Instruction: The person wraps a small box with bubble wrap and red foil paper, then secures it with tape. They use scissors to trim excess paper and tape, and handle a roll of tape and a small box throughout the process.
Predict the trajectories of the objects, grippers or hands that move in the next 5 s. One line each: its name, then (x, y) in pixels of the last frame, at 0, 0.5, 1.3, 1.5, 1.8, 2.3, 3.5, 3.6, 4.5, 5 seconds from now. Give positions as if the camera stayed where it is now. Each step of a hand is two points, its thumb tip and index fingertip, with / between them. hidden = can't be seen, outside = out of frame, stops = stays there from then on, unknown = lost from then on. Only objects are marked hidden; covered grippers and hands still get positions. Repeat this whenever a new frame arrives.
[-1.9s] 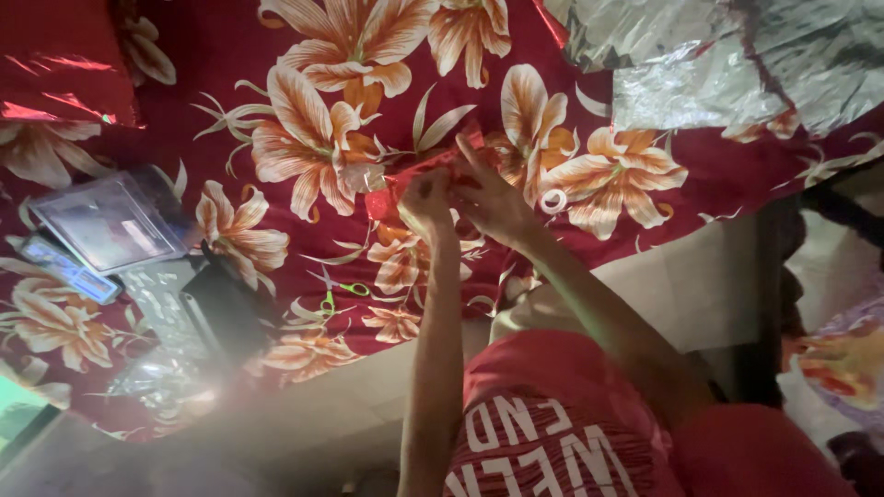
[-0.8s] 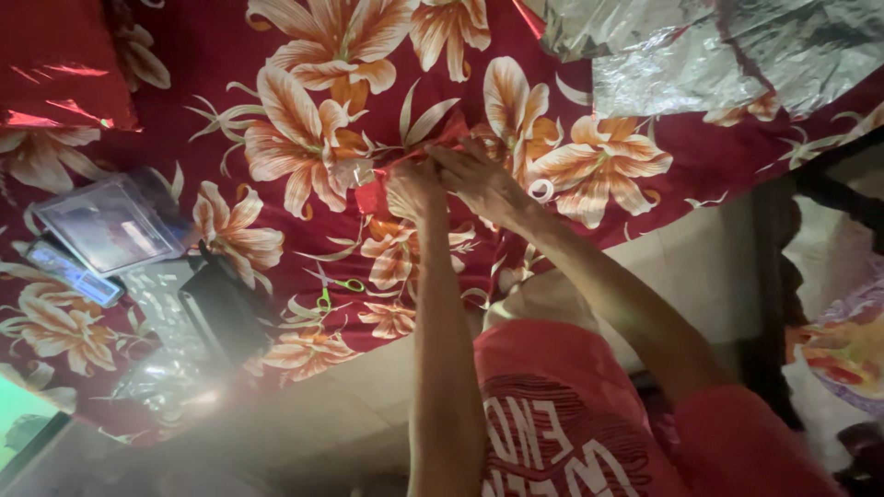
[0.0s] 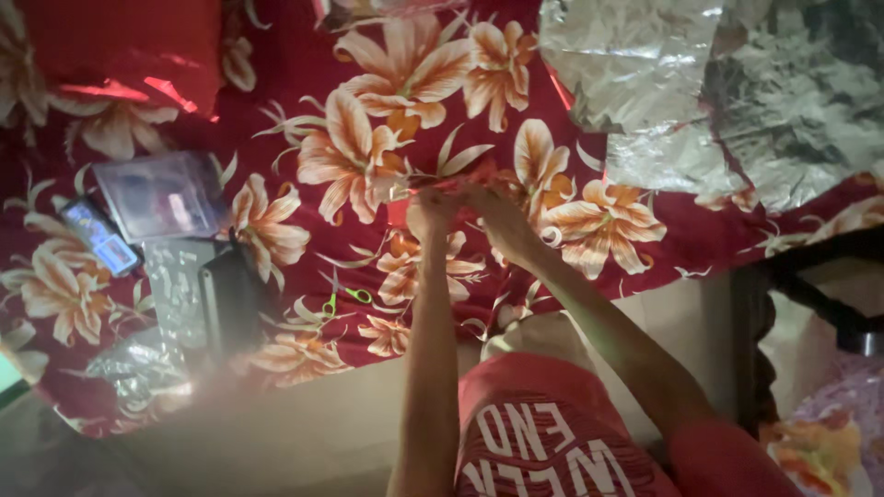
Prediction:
small box wrapped in red foil: (445, 185) (456, 212) (445, 222) (440, 223) (447, 224) (453, 217) stops
small tape roll: (551, 236) (551, 236) (551, 236) (551, 236) (551, 236) (551, 236) (437, 318) (429, 322) (425, 315) (413, 330)
long dark knife: hidden hidden (264, 300) (264, 300) (264, 300) (264, 300) (264, 300) (264, 300) (264, 300) (295, 316)
left hand: (455, 187)/(443, 193) (444, 231)/(434, 202) (480, 248)/(464, 216) (473, 245)/(453, 215) (425, 262)/(405, 222) (419, 291)/(392, 268) (427, 351)/(404, 314) (418, 356)/(397, 318) (388, 318)/(379, 316) (335, 288)/(308, 286)
right hand: (478, 210)/(459, 194) (541, 247)/(549, 228) (489, 232)/(472, 205) (480, 234)/(466, 207) (491, 227)/(469, 205) (571, 243)/(570, 221) (429, 316)/(426, 277) (421, 318)/(414, 280) (409, 315)/(384, 313) (400, 335)/(370, 321)

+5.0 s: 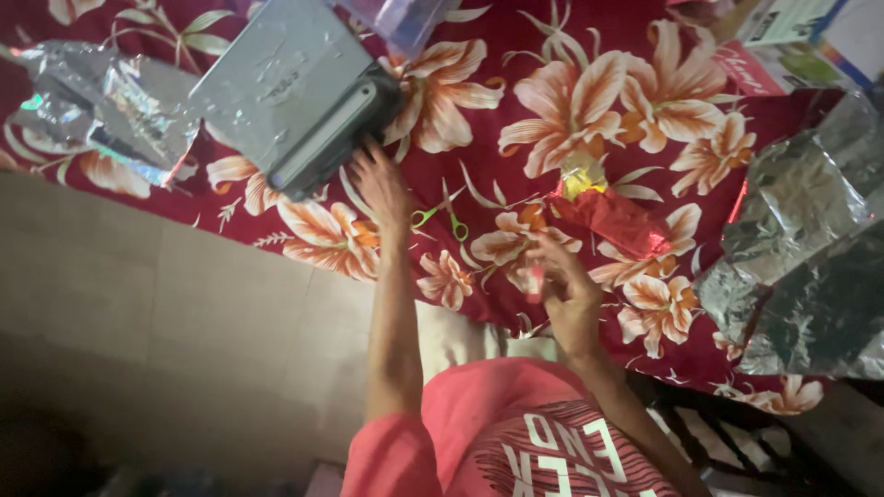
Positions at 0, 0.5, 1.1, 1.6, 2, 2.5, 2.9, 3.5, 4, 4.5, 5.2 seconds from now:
small tape roll: (535, 282) (530, 276) (544, 288) (542, 290) (543, 280) (551, 290) (554, 290) (550, 277) (546, 287) (542, 296) (567, 323)
long dark knife: (445, 179) (508, 239) (552, 294) (542, 293) (547, 316) (558, 295) (554, 297) (570, 313) (552, 297) (541, 278) (469, 211)
left hand: (387, 163)/(365, 137) (483, 271)/(484, 247) (563, 321)/(523, 295) (563, 323)/(524, 300) (568, 316)/(535, 302) (572, 323)/(534, 294) (565, 317)/(530, 300) (555, 314)/(543, 311) (537, 301)/(541, 296) (528, 286)/(528, 290) (435, 181)/(401, 162)
right hand: (540, 282)/(536, 250) (538, 270)/(536, 253) (546, 280)/(534, 274) (550, 274)/(535, 278) (557, 271)/(537, 275) (562, 273)/(545, 278) (572, 272)/(552, 276) (559, 270)/(544, 268) (541, 285)/(539, 272) (545, 294)/(556, 275) (568, 317)/(562, 281)

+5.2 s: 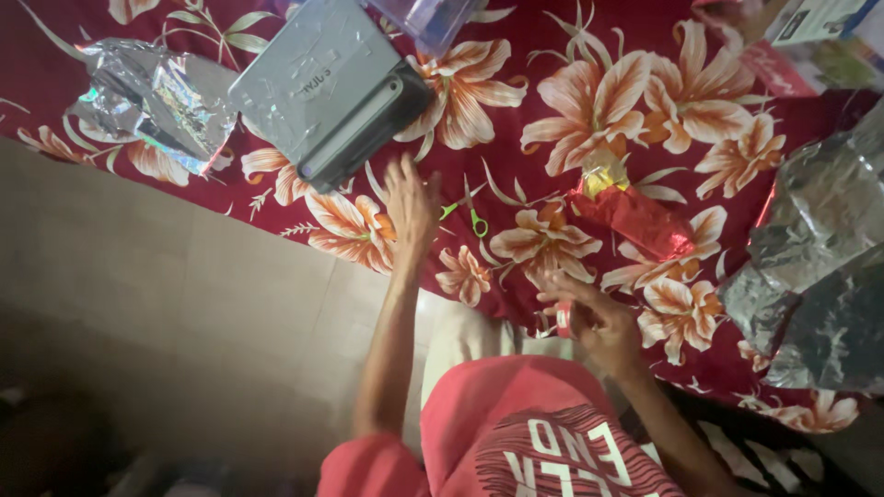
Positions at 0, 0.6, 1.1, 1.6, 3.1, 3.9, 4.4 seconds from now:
small tape roll: (564, 318) (565, 319) (585, 321) (588, 331) (590, 326) (625, 310) (644, 302)
green-handled scissors: (467, 204) (467, 204) (483, 225) (625, 372) (483, 222) (474, 214) (474, 214)
long dark knife: (466, 195) (428, 152) stops
left hand: (438, 171)/(405, 150) (467, 228)/(440, 205) (463, 228)/(457, 201) (544, 364)/(544, 321) (482, 243)/(487, 224) (606, 232)/(615, 209) (594, 206)/(586, 146)
right hand: (562, 310)/(556, 272) (571, 310)/(565, 269) (597, 319)/(591, 272) (605, 333)/(600, 291) (614, 327)/(647, 267) (632, 296)/(643, 271) (625, 227)/(638, 203)

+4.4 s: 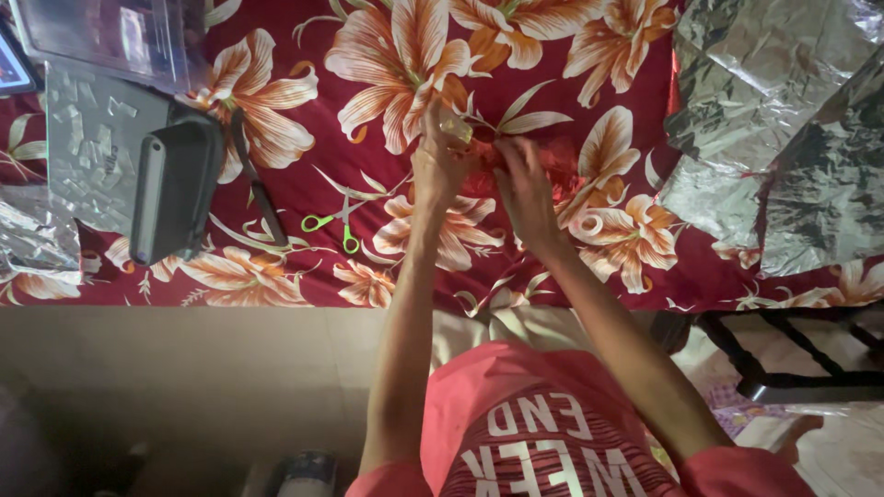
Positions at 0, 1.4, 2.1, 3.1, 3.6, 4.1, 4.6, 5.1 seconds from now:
small box wrapped in red foil: (500, 166) (498, 169) (489, 165) (506, 153) (513, 156) (520, 151) stops
left hand: (475, 153)/(434, 95) (479, 152)/(478, 161) (480, 150)/(468, 173) (533, 198)/(462, 116) (518, 197)/(473, 132) (508, 176)/(497, 133) (516, 177)/(505, 133) (522, 178)/(501, 130)
right hand: (498, 169)/(499, 140) (498, 160)/(493, 151) (490, 160)/(487, 147) (494, 192)/(540, 153) (541, 191)/(554, 167) (537, 178)/(548, 169) (550, 158)/(564, 149) (547, 166)/(555, 160)

